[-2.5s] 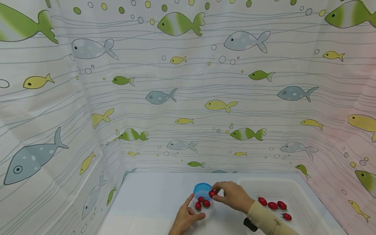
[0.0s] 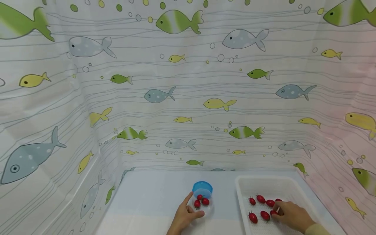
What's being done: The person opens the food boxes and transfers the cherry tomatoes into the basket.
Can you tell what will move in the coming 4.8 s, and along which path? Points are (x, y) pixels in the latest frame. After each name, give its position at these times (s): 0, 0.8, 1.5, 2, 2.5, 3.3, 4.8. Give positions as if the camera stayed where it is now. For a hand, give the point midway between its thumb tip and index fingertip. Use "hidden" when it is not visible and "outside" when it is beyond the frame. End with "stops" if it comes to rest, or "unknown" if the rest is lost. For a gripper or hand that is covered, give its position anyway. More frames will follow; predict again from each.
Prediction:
right hand: (270, 218) (260, 201) (234, 188) (216, 180) (202, 186) (196, 197) (196, 206)

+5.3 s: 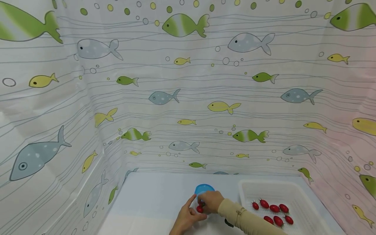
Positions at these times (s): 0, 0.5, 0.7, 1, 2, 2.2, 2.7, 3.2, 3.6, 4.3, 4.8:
red cherry tomato: (202, 203) (203, 202) (203, 201) (204, 202) (218, 202) (223, 201) (255, 203) (262, 229) hidden hidden hidden
right hand: (198, 208) (199, 209) (199, 208) (200, 205) (214, 205) (220, 204) (253, 207) (260, 231) (259, 233) (258, 227) (254, 221)

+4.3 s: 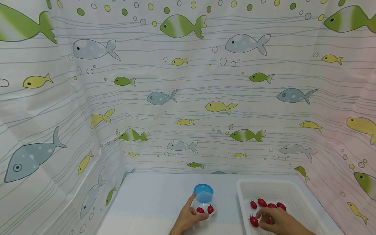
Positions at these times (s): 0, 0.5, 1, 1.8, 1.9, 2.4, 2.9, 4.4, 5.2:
red cherry tomato: (210, 210) (210, 210) (210, 210) (210, 210) (210, 210) (210, 210) (210, 210) (210, 208) (211, 200)
right hand: (256, 225) (252, 220) (237, 207) (216, 195) (214, 194) (205, 192) (203, 194) (205, 212) (204, 205)

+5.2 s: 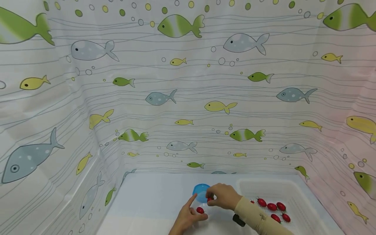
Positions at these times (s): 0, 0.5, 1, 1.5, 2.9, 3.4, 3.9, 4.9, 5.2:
red cherry tomato: (210, 200) (220, 201) (234, 203) (253, 211) hidden hidden hidden hidden hidden
right hand: (203, 205) (212, 204) (227, 205) (247, 212) unknown

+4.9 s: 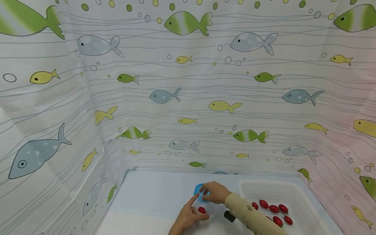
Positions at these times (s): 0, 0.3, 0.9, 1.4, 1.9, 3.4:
red cherry tomato: (202, 210) (202, 210) (201, 209) (201, 209) (201, 204) (229, 196)
right hand: (198, 198) (198, 204) (197, 213) (198, 212) (196, 207) (224, 198)

